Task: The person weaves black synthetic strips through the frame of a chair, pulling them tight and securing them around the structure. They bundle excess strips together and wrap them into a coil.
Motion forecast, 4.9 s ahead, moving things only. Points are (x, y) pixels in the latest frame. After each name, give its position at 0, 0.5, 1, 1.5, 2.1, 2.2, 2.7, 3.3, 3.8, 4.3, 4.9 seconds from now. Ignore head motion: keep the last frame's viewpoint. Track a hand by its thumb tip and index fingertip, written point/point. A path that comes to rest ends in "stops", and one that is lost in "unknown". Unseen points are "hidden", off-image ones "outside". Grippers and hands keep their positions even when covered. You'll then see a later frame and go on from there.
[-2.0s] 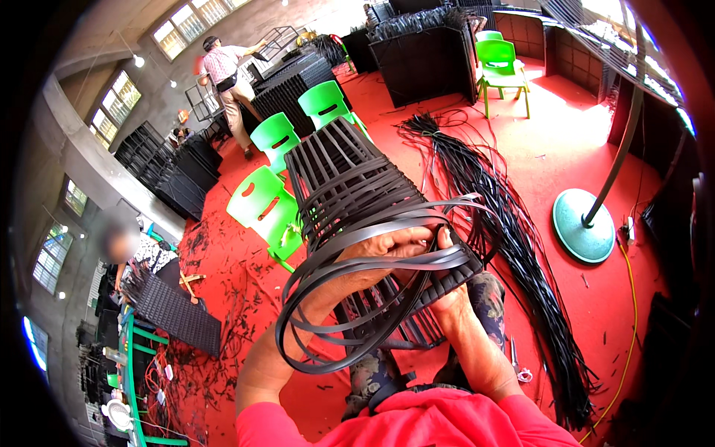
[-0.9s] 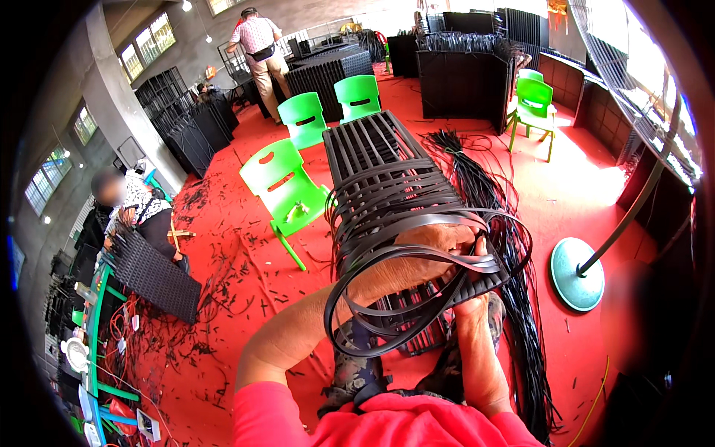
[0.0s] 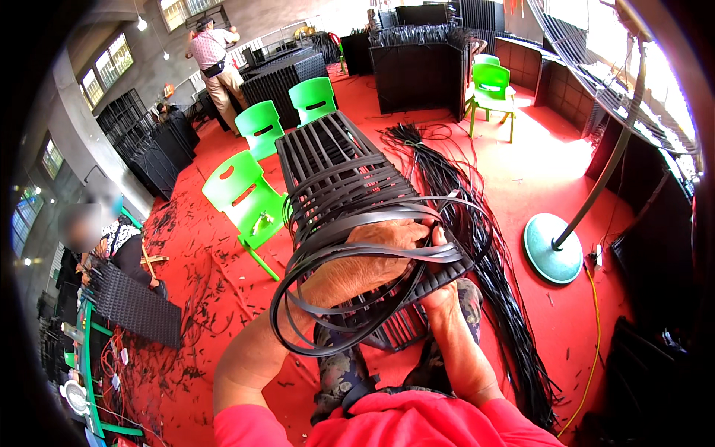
black woven chair frame: (357, 218) (364, 225) (365, 220) (365, 229) (385, 231) (393, 234) (409, 250) (411, 248) (400, 240) (406, 239) (383, 225)
bunch of black synthetic strips: (346, 251) (340, 247) (337, 252) (388, 264) (450, 289) (443, 293) (418, 284) (433, 283) (413, 282) (439, 284) (442, 259)
left hand: (422, 249)/(429, 237) (427, 244)/(426, 238) (422, 243)/(422, 240) (407, 243)/(408, 237) (404, 236)/(419, 234) (399, 233)/(416, 230) (390, 234)/(402, 228) (390, 234)/(396, 228) (380, 233)/(392, 231) (391, 234)/(409, 230) (404, 242)/(422, 230)
right hand: (436, 227)/(422, 225) (438, 234)/(424, 230) (444, 248)/(430, 239) (481, 306)/(472, 304) (521, 330)/(524, 326) (499, 341)/(506, 334) (459, 327)/(468, 314) (452, 284)/(450, 250) (482, 284)/(480, 282) (500, 325)/(515, 316) (467, 239)/(455, 228)

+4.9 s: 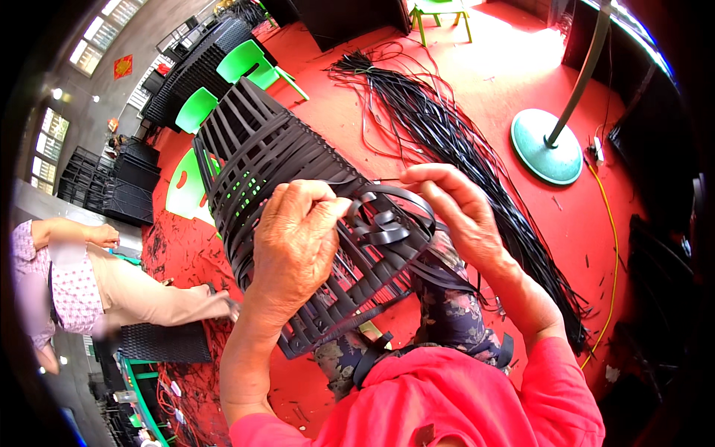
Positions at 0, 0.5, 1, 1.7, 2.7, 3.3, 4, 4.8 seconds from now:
black woven chair frame: (296, 212) (279, 211) (276, 212) (274, 213) (277, 213) (278, 220) stops
bunch of black synthetic strips: (391, 229) (376, 229) (376, 232) (367, 232) (366, 231) (367, 233) (379, 225) (385, 220)
left hand: (334, 221)/(349, 201) (333, 218)/(347, 201) (332, 222)/(343, 203) (336, 226)/(350, 202) (335, 226)/(352, 208) (335, 229)/(351, 211) stops
right hand: (423, 189)/(403, 176) (393, 205)/(376, 189) (373, 215)/(362, 191) (387, 226)/(369, 211) (406, 238)/(381, 224) (401, 244)/(376, 217) (414, 248)/(402, 231) (407, 194)/(397, 163)

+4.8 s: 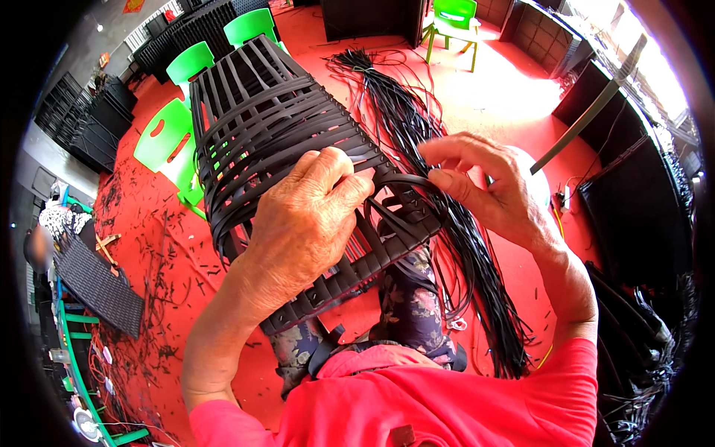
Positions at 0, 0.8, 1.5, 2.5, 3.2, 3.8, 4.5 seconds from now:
black woven chair frame: (296, 173) (304, 176) (336, 171) (338, 178) (342, 178) (341, 182) (360, 201)
bunch of black synthetic strips: (408, 199) (402, 215) (396, 228) (397, 225) (403, 228) (414, 259) (423, 257)
single black synthetic strip: hidden hidden hidden hidden (461, 189) (455, 189) (488, 101)
left hand: (351, 200)/(376, 186) (345, 200)/(372, 184) (338, 207)/(364, 188) (380, 213)/(382, 179) (389, 221)/(389, 191) (386, 220)/(395, 189) (463, 41)/(440, 58)
right hand: (434, 179)/(428, 151) (409, 193)/(397, 182) (434, 242)/(429, 224) (433, 224)/(420, 206) (447, 205)/(435, 187) (444, 205)/(446, 186) (529, 149)/(534, 122)

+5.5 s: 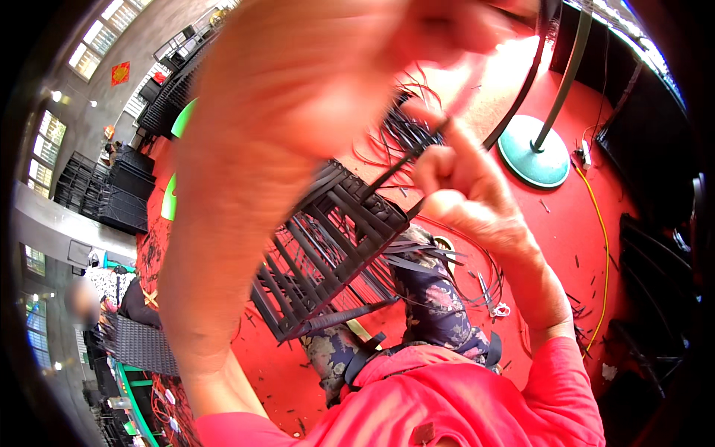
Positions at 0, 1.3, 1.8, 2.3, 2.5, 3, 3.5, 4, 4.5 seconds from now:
black woven chair frame: (313, 229) (289, 201) stops
bunch of black synthetic strips: (413, 257) (413, 257) hidden hidden hidden (423, 255) (457, 276) hidden hidden
single black synthetic strip: (514, 101) (464, 209) (447, 203) stops
left hand: outside (368, 275)/(360, 233) (341, 232)/(333, 227) (308, 216)/(304, 213) (319, 222)/(313, 218) (327, 231)/(322, 225) (330, 231)/(324, 220) (326, 226)/(318, 217) (313, 216)/(315, 204)
right hand: (427, 193)/(407, 131) (534, 231)/(526, 231) (340, 263)/(341, 214) (362, 244)/(349, 215) (366, 246)/(351, 218) (411, 261)/(401, 234) (485, 299)/(483, 291) (440, 250)/(434, 240) (365, 186)/(350, 183)

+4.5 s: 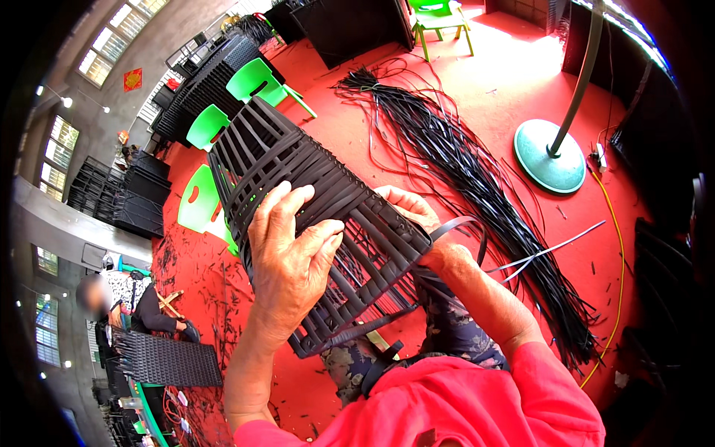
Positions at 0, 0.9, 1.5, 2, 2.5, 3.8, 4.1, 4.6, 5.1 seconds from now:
black woven chair frame: (313, 218) (316, 215) (324, 207) (318, 210) (313, 210) (292, 220) (296, 215) (307, 212) (314, 211)
bunch of black synthetic strips: (330, 201) (332, 188) (347, 179) (339, 184) (331, 199) (307, 214) (313, 200) (319, 192) (305, 210)
left hand: (336, 235)/(338, 224) (319, 216)/(319, 202) (328, 200)/(341, 183) (322, 204)/(337, 190) (310, 218)/(329, 208) (291, 240)/(306, 227) (298, 231)/(314, 210) (303, 234)/(327, 216) (280, 245)/(276, 233)
right hand: (387, 203)/(372, 200) (366, 215)/(339, 211) (356, 240)/(352, 217) (350, 238)/(352, 224) (354, 232)/(343, 209) (324, 240)/(283, 191) (306, 215)/(287, 197) (325, 200)/(315, 192) (333, 180)/(322, 175)

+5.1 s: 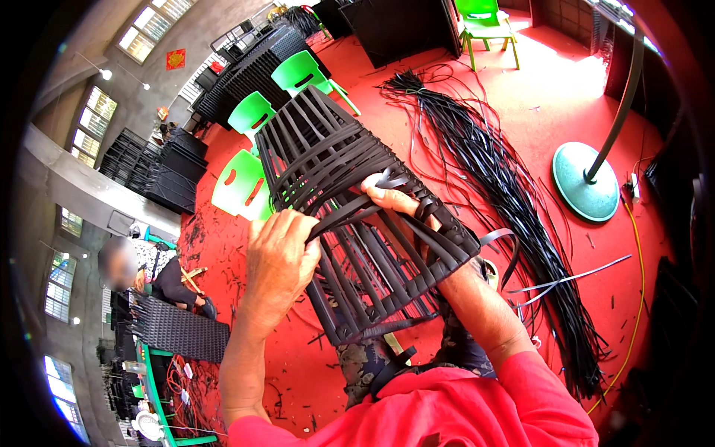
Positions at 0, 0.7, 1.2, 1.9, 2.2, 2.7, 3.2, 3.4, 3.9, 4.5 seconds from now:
black woven chair frame: (355, 212) (363, 212) (362, 214) (363, 214) (361, 212) (359, 215) (348, 215) (347, 219) (345, 221) (335, 229)
bunch of black synthetic strips: (346, 210) (345, 138) (402, 120) (396, 119) (390, 126) (385, 127) (386, 197) (427, 215) (455, 228) (511, 271)
left hand: (317, 240)/(314, 228) (299, 153)/(311, 161) (368, 99)/(383, 107) (384, 121)/(373, 99) (388, 225)/(409, 205) (397, 227)/(420, 211) (376, 237)/(397, 228) (358, 247)/(387, 235) (351, 252)/(380, 237) (339, 261)/(365, 243)
right hand: (377, 185)/(366, 178) (387, 193)/(360, 163) (378, 208)/(360, 169) (380, 186)/(362, 172) (384, 185)/(368, 181) (392, 186)/(371, 183) (434, 214)/(422, 212) (464, 217)/(465, 217) (524, 248)/(530, 246) (618, 295)/(619, 299)

